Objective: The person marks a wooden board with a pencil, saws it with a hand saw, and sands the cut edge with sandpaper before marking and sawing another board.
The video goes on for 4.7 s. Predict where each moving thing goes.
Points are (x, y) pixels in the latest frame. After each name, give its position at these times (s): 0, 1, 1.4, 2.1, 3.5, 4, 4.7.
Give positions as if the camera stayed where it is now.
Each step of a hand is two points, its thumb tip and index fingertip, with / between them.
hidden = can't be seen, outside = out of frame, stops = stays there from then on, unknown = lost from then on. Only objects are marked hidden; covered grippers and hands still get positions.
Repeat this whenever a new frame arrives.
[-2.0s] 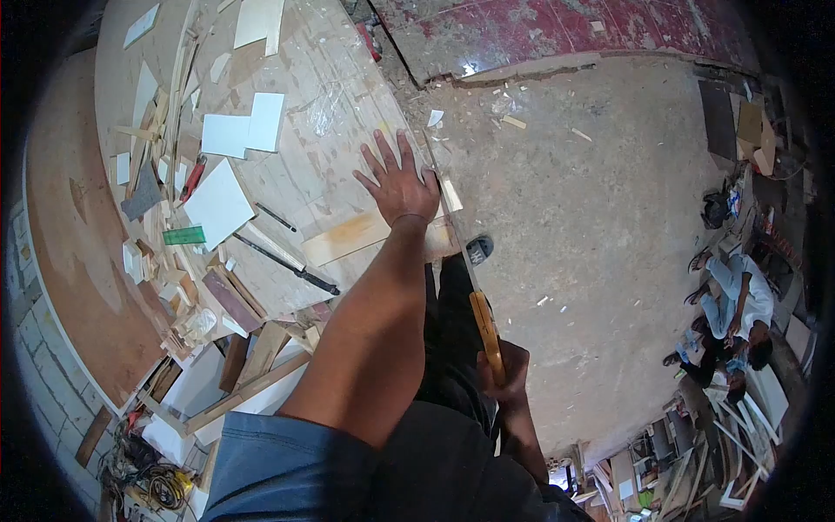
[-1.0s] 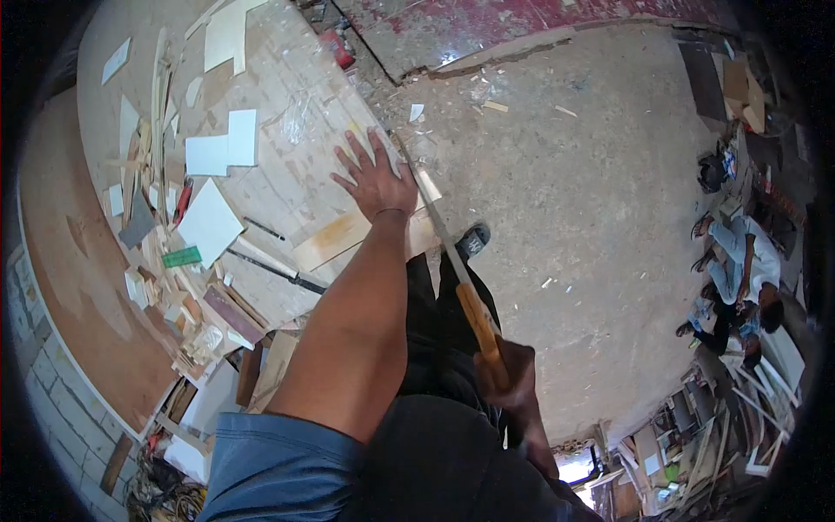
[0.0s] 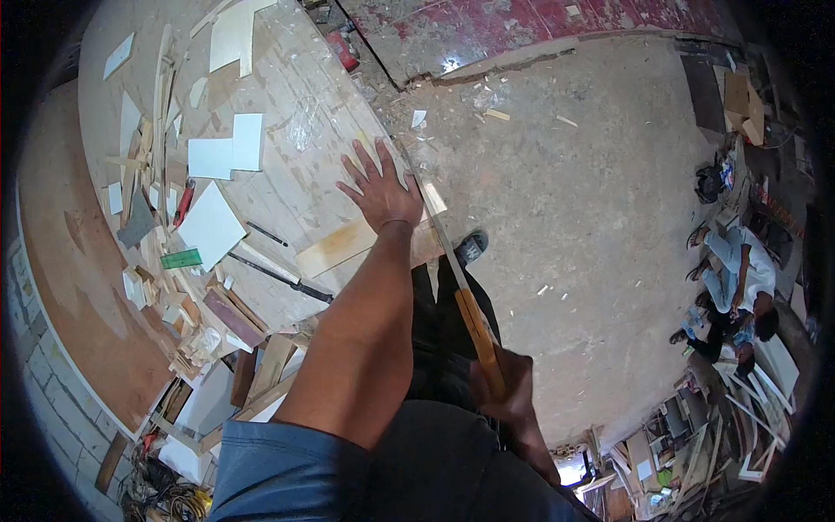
hand saw with yellow handle: (457, 274) (453, 275) (437, 251) (440, 225) (458, 280) (434, 217) (442, 220)
right hand: (472, 365)/(484, 367) (462, 349)/(468, 348) (440, 318)/(448, 321) (444, 306)/(453, 302) (452, 374)/(466, 377) (439, 288)/(450, 279) (451, 276)/(458, 276)

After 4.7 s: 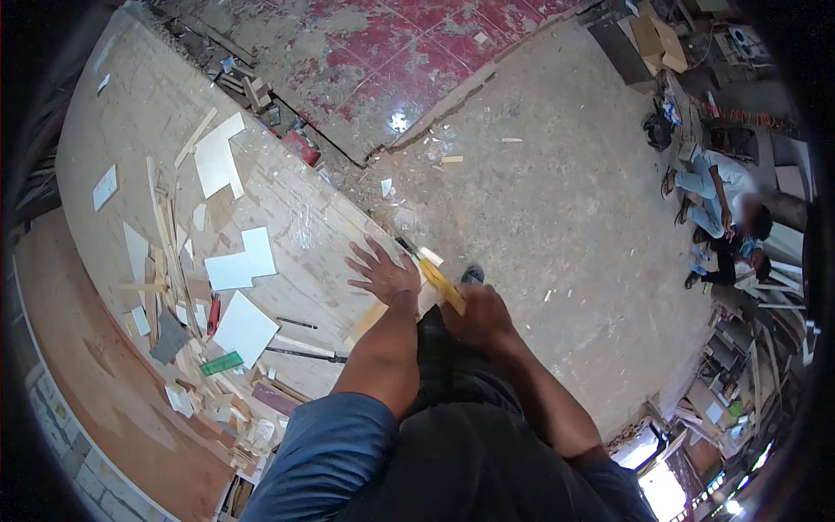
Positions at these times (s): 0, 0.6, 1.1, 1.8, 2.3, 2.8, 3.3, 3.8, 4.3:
hand saw with yellow handle: (429, 270) (431, 279) (449, 293) (455, 302) (436, 275) (477, 316) (457, 292) (490, 324) (506, 351)
right hand: (449, 306)/(454, 305) (460, 336)/(467, 332) (471, 345)/(473, 336) (468, 352)/(476, 347) (453, 302)/(462, 299) (484, 368)/(491, 359) (468, 328)/(471, 316) (504, 382)/(510, 374) (517, 387)/(524, 383)

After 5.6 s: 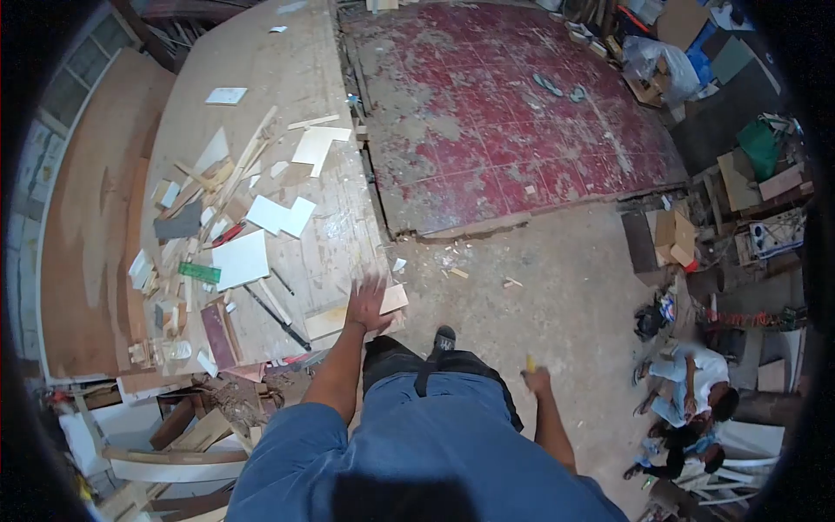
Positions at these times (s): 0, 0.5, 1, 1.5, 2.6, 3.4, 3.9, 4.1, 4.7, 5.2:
hand saw with yellow handle: (530, 364) (454, 235) (371, 226) (391, 219) (311, 258) stops
pale wooden board: (354, 312) (380, 293) (383, 311) (294, 337) (216, 415) (216, 402) (216, 374) (228, 365) (255, 342) (269, 366)
wooden sanding block with maroon sandpaper: (219, 335) (219, 335) (219, 335) (219, 335) (219, 335) (215, 331) (188, 286) (204, 271) (255, 258) (269, 314)
left hand: (394, 309)/(380, 274) (391, 310)/(369, 278) (389, 328)/(364, 290) (358, 329)/(365, 304) (195, 402)/(204, 394) (186, 386)/(207, 379) (179, 318)/(197, 314) (202, 303)/(221, 305) (232, 306)/(261, 320) (243, 319)/(266, 334)
right hand: (521, 369)/(532, 375) (464, 283)/(477, 283) (410, 303)/(427, 289) (406, 296)/(429, 285) (263, 314)/(269, 306) (210, 333)/(213, 331) (186, 309)/(177, 275) (201, 304)/(195, 258) (250, 295)/(241, 243) (273, 351)/(252, 302)

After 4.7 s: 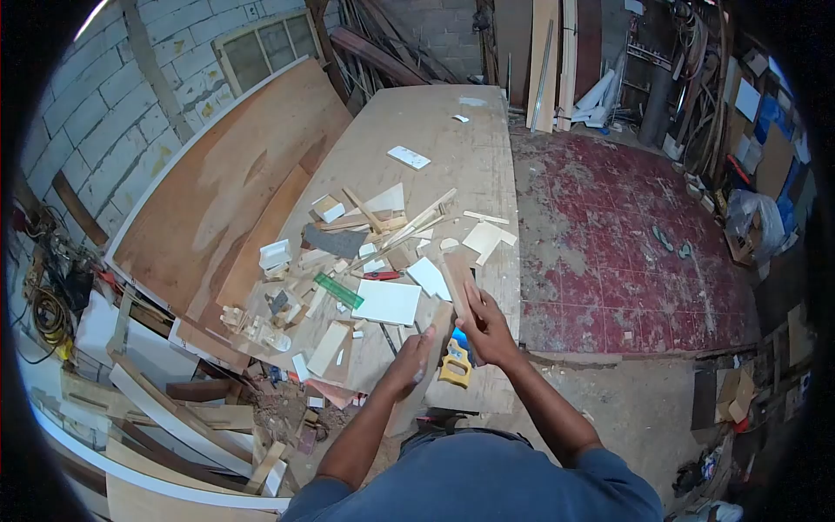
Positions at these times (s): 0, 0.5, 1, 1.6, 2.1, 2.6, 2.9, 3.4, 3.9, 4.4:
pale wooden board: (424, 365) (432, 388) (462, 361) (424, 386) (410, 398) (431, 405) (440, 405) (416, 398) (437, 415) (445, 386)
wooden sanding block with maroon sandpaper: (465, 301) (476, 346) (500, 351) (506, 379) (480, 347) (480, 313) (479, 311) (492, 318) (454, 338) (469, 320)
left hand: (426, 327)/(434, 351) (438, 342)/(439, 363) (462, 363)/(459, 356) (428, 376)/(434, 364) (402, 371)/(421, 367) (418, 357)/(438, 367) (436, 352)/(454, 364) (418, 356)/(445, 357) (444, 367)/(456, 367) (460, 382)/(461, 361)
right hand: (457, 325)/(467, 284) (474, 371)/(476, 328) (498, 368)/(496, 338) (506, 385)/(502, 377) (481, 370)/(486, 331) (475, 340)/(477, 307) (476, 339)/(474, 307) (487, 337)/(493, 303) (462, 368)/(458, 335) (465, 355)/(472, 314)

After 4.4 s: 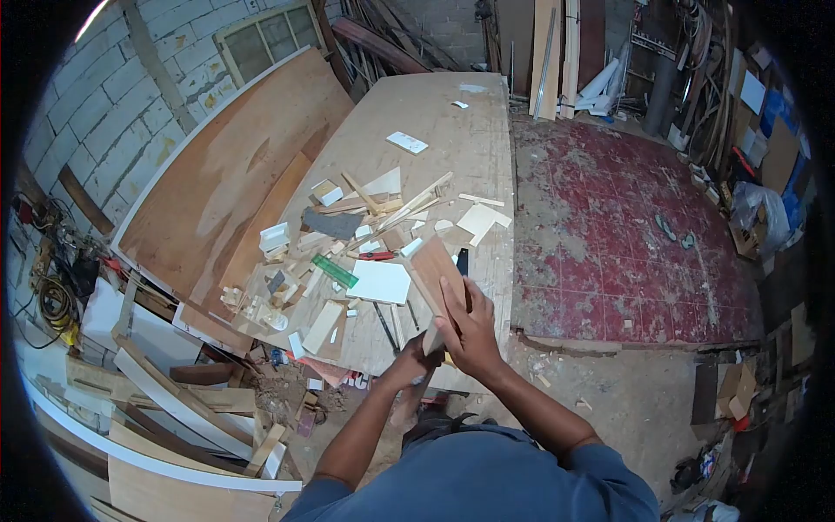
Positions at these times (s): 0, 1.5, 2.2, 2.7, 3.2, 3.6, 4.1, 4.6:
pale wooden board: (425, 359) (427, 340) (442, 344) (432, 347) (416, 322) (408, 323) (423, 340) (431, 331)
wooden sanding block with maroon sandpaper: (441, 287) (498, 281) (512, 281) (519, 276) (484, 316) (482, 330) (505, 318) (502, 313)
left hand: (440, 354)/(442, 335) (438, 342)/(450, 299) (450, 352)/(453, 303) (440, 353)/(462, 309) (425, 326)/(449, 287) (418, 330)/(438, 288) (440, 341)/(472, 317) (445, 335)/(462, 302)
right hand: (438, 323)/(445, 282) (520, 290)/(480, 288) (532, 288)/(500, 278) (542, 276)/(502, 270) (512, 305)/(473, 309) (507, 319)/(473, 323) (525, 310)/(496, 315) (523, 306)/(494, 309)

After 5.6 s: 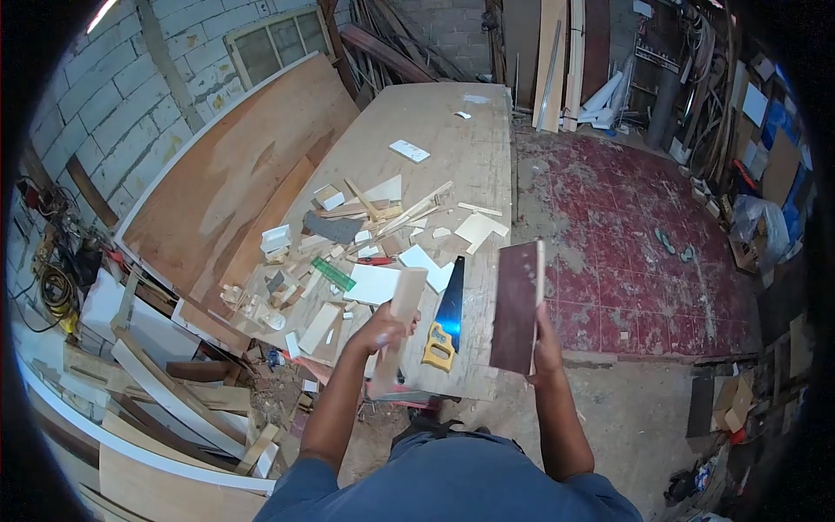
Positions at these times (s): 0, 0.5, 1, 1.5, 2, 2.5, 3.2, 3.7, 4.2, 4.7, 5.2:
pale wooden board: (397, 331) (403, 335) (412, 346) (411, 322) (361, 319) (324, 315) (326, 325) (278, 327) (281, 323) (274, 337) (254, 336)
wooden sanding block with maroon sandpaper: (518, 307) (518, 306) (494, 301) (450, 302) (377, 297) (334, 305) (324, 306) (343, 303) (351, 298) (364, 358) (317, 304)
left hand: (401, 332)/(417, 298) (399, 346)/(428, 294) (409, 359)/(440, 319) (409, 351)/(426, 330) (346, 337)/(361, 303) (316, 333)/(329, 308) (312, 338)/(326, 308) (298, 323)/(312, 302) (307, 324)/(325, 309) (274, 337)/(281, 326) (252, 333)/(256, 320)
right hand: (541, 303)/(512, 302) (521, 314)/(520, 294) (497, 329)/(503, 291) (461, 344)/(460, 304) (387, 333)/(387, 302) (340, 339)/(343, 309) (330, 337)/(331, 313) (342, 314)/(351, 295) (354, 297)/(351, 299) (365, 361)/(367, 356) (320, 312)/(331, 303)

